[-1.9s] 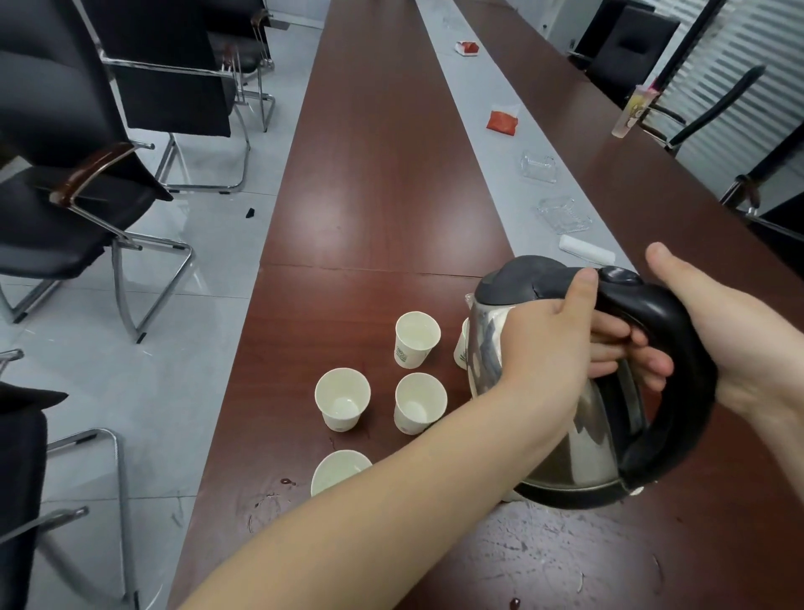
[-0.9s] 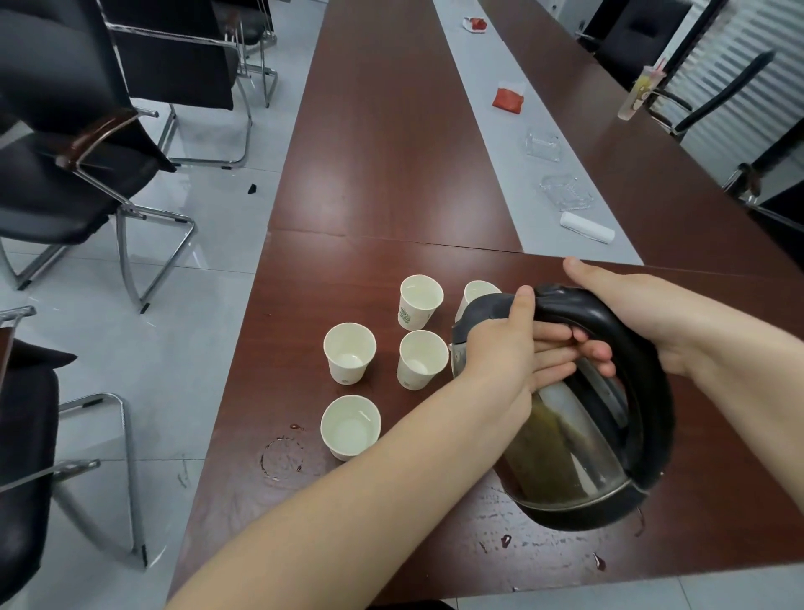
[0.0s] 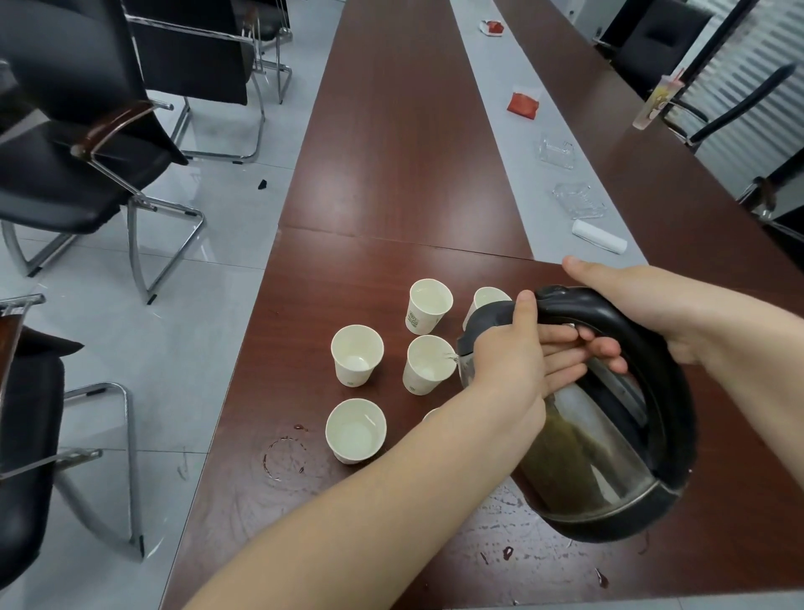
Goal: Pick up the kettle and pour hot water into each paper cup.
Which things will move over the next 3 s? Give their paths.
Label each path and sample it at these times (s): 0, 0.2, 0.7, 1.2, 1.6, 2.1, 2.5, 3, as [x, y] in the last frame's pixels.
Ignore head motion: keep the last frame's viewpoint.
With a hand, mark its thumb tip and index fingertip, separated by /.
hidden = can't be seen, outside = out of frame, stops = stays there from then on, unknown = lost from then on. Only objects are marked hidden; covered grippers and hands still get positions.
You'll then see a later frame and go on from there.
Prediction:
steel electric kettle with black handle: [580, 413] [580, 414] [579, 411] [579, 410] [581, 407] [572, 401] [568, 401] [575, 403]
left hand: [529, 290]/[576, 334] [529, 291]/[575, 335] [524, 289]/[572, 330] [522, 289]/[569, 330] [520, 289]/[567, 328] [506, 287]/[554, 323] [506, 288]/[552, 325] [518, 287]/[564, 325]
right hand: [549, 259]/[586, 340] [546, 262]/[585, 339] [540, 257]/[579, 333] [538, 259]/[578, 333] [535, 256]/[577, 328] [521, 252]/[563, 322] [523, 255]/[562, 324] [535, 254]/[570, 326]

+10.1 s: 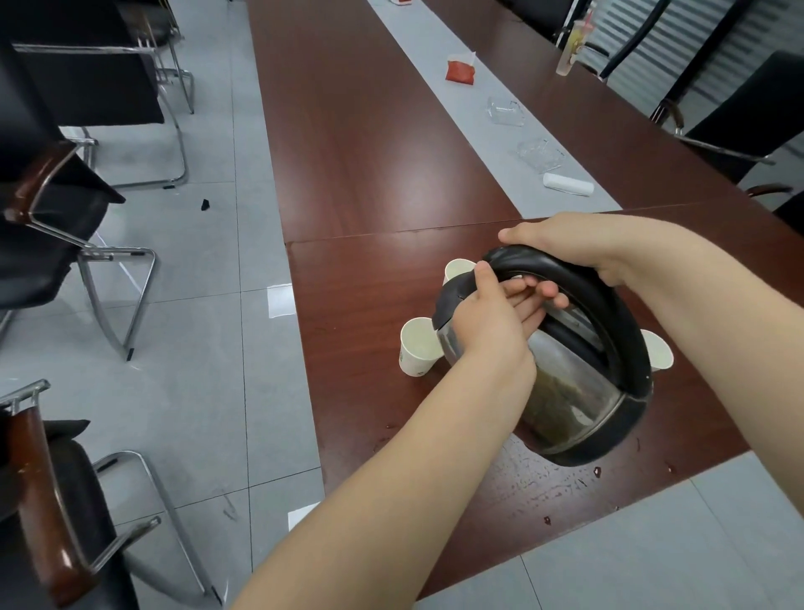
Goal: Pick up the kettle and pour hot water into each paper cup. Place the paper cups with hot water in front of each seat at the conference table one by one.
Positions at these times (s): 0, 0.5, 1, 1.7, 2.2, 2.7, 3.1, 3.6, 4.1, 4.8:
steel electric kettle with black handle: [550, 355] [562, 363] [612, 367] outside outside [791, 293] [722, 274] [691, 263] stops
left hand: [484, 264]/[530, 286] [530, 265]/[574, 298] unknown

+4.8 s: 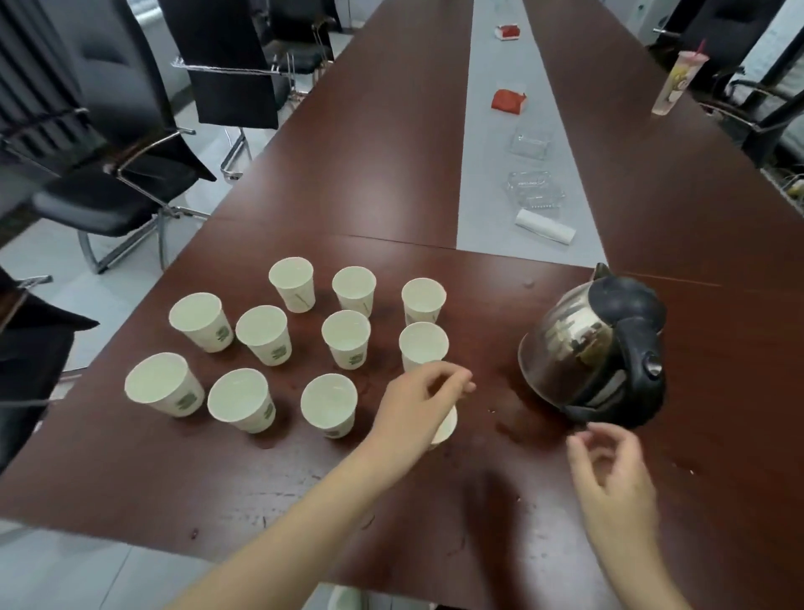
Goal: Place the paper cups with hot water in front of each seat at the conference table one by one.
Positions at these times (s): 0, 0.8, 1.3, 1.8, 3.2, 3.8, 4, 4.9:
white paper cup with green logo: [329, 405] [329, 405] [329, 399] [330, 399] [267, 333] outside outside outside
white paper cup with green logo: [441, 425] [441, 425] [426, 413] [426, 412] [377, 334] [117, 382] outside outside
left hand: [466, 373]/[477, 382] [350, 422]/[304, 397] [359, 405]/[319, 375] [357, 415]/[324, 376] [311, 341]/[270, 296] outside outside outside
right hand: [565, 434]/[584, 426] [394, 448]/[456, 393] [392, 442]/[439, 390] [392, 431]/[436, 390] [338, 364]/[373, 299] [39, 441]/[152, 321] outside outside

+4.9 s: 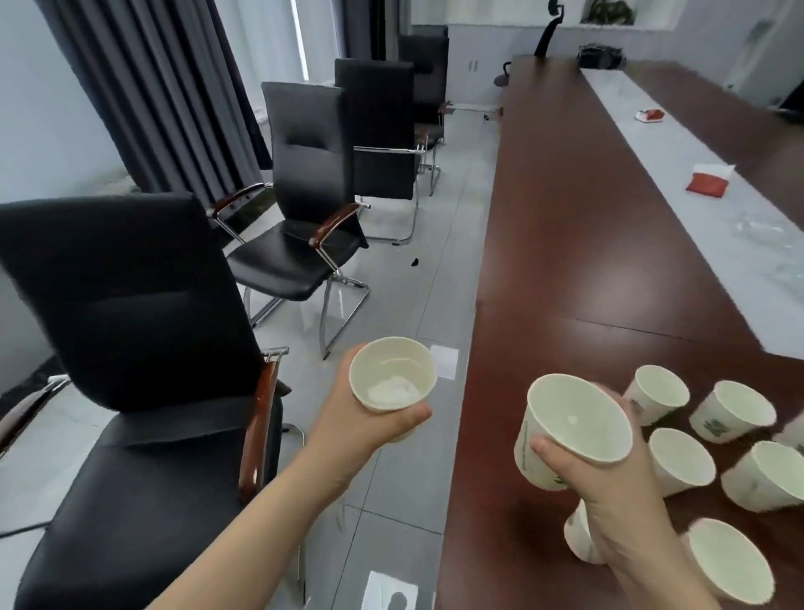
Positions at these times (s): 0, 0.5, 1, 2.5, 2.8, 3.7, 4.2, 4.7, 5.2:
white paper cup with green logo: [392, 380] [444, 275] [462, 218] [544, 158] [545, 161] [544, 185] [549, 173] [551, 191] [550, 205]
white paper cup with green logo: [572, 429] [553, 372] [539, 300] [565, 259] [556, 271] [538, 312] stops
left hand: [427, 419]/[394, 350] [462, 300]/[453, 263] [470, 230]/[477, 214] [538, 172]/[558, 163] [539, 174]/[561, 167] [538, 197]/[560, 192] [542, 186]/[563, 184] [542, 201]/[566, 200] [542, 203]/[563, 212]
right hand: [534, 457]/[569, 386] [505, 390]/[560, 345] [503, 299]/[564, 295] [555, 256]/[583, 264] [550, 270]/[571, 277] [521, 302]/[528, 330] [532, 199]/[572, 207] [536, 205]/[564, 197] [536, 217]/[560, 217]

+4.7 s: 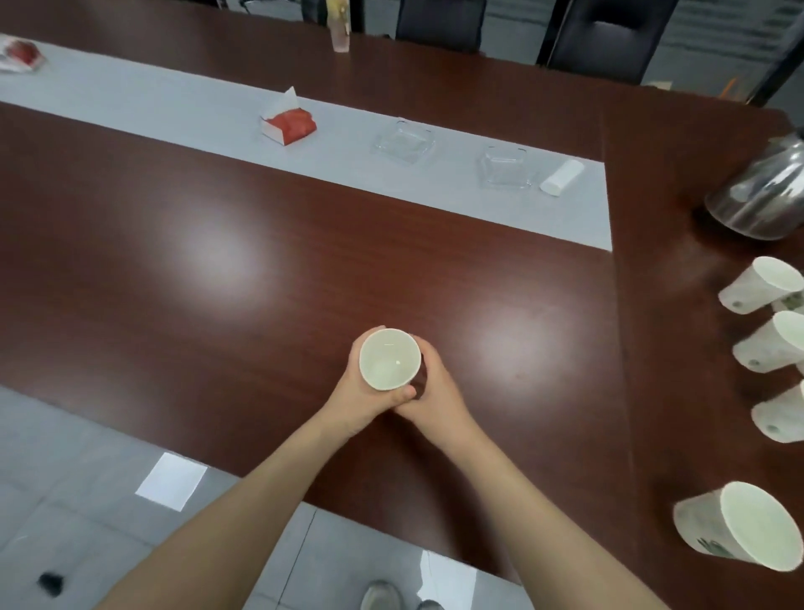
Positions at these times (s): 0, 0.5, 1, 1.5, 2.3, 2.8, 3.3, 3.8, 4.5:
left hand: [421, 397]/[386, 334] [405, 391]/[385, 344] [396, 385]/[382, 342] [443, 297]/[423, 281] outside outside outside outside outside
right hand: [383, 399]/[397, 339] [384, 401]/[392, 353] [378, 408]/[396, 348] [480, 412]/[485, 373] outside outside outside outside outside

